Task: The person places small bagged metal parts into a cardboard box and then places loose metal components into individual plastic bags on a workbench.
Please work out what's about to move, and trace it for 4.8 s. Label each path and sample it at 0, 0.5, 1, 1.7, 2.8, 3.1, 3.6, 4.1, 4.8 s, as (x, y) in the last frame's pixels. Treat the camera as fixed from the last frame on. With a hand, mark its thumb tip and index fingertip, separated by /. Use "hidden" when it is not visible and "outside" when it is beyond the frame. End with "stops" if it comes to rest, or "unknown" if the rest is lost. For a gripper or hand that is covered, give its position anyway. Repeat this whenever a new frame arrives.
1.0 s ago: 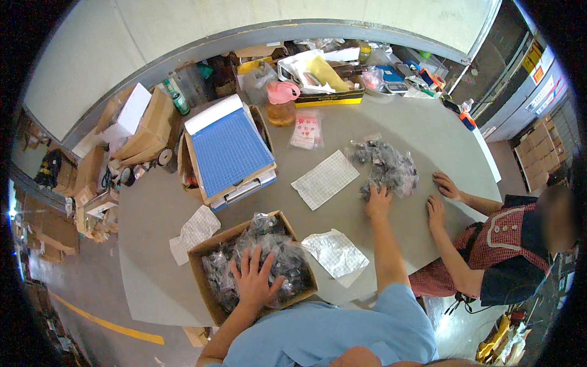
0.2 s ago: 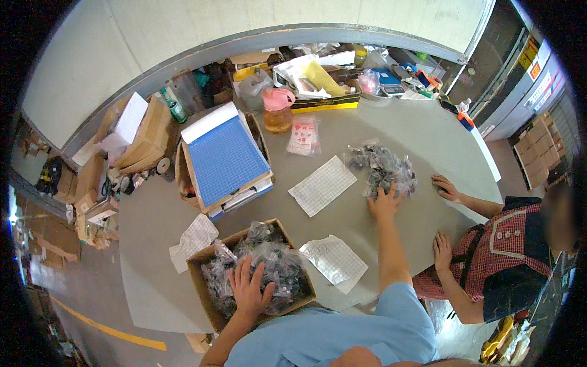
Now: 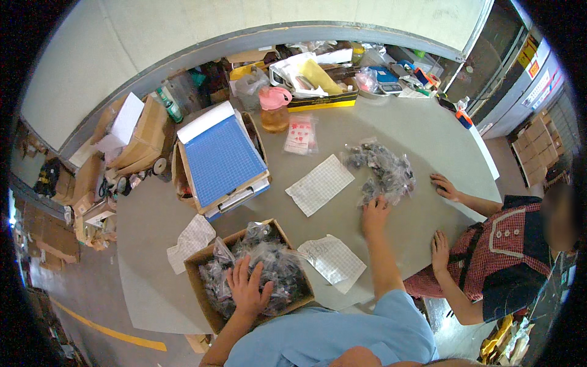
handful of bagged metal parts: (372, 195) (323, 235) hidden hidden hidden hidden hidden hidden hidden
handful of bagged metal parts: hidden hidden hidden hidden (405, 180) (391, 174) (341, 235) (323, 245) (282, 261)
left hand: (270, 282)/(260, 266) (271, 287)/(253, 271) (270, 282)/(262, 268) (275, 285)/(261, 266) (268, 278)/(258, 262) (267, 278)/(256, 264) (268, 277)/(254, 260) (271, 280)/(257, 260) (271, 298)/(247, 284)
right hand: (365, 208)/(372, 202) (327, 247)/(325, 242) (354, 205)/(366, 194) (321, 216)/(325, 202) (375, 167)/(386, 159) (385, 177)/(397, 169) (363, 220)/(357, 214) (317, 255)/(317, 234) (305, 259)/(300, 245)

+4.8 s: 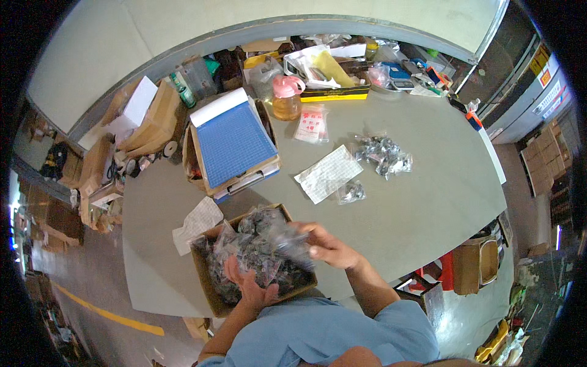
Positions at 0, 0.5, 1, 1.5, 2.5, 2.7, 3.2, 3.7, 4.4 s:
small bag of metal parts: (350, 193) (327, 242) hidden hidden hidden hidden hidden hidden hidden
bunch of bagged metal parts: hidden hidden hidden (391, 163) (359, 218) (359, 218) (359, 218) (359, 218) (346, 240)
small bag of metal parts: hidden hidden hidden hidden (390, 146) (390, 146) (387, 170) hidden hidden
left hand: (275, 281)/(253, 265) (266, 272)/(256, 257) (272, 289)/(253, 271) (276, 276)/(263, 260) (275, 276)/(264, 258) (274, 278)/(262, 260) (272, 280)/(253, 262) (276, 279)/(258, 260) (289, 283)/(282, 266)
right hand: (311, 244)/(307, 229) (322, 257)/(320, 236) (308, 232)/(308, 209) (393, 167)/(402, 167) (366, 198)/(368, 195) (372, 176)/(372, 174) (385, 169)/(390, 170) (360, 149)/(362, 146) (350, 233)/(361, 222)

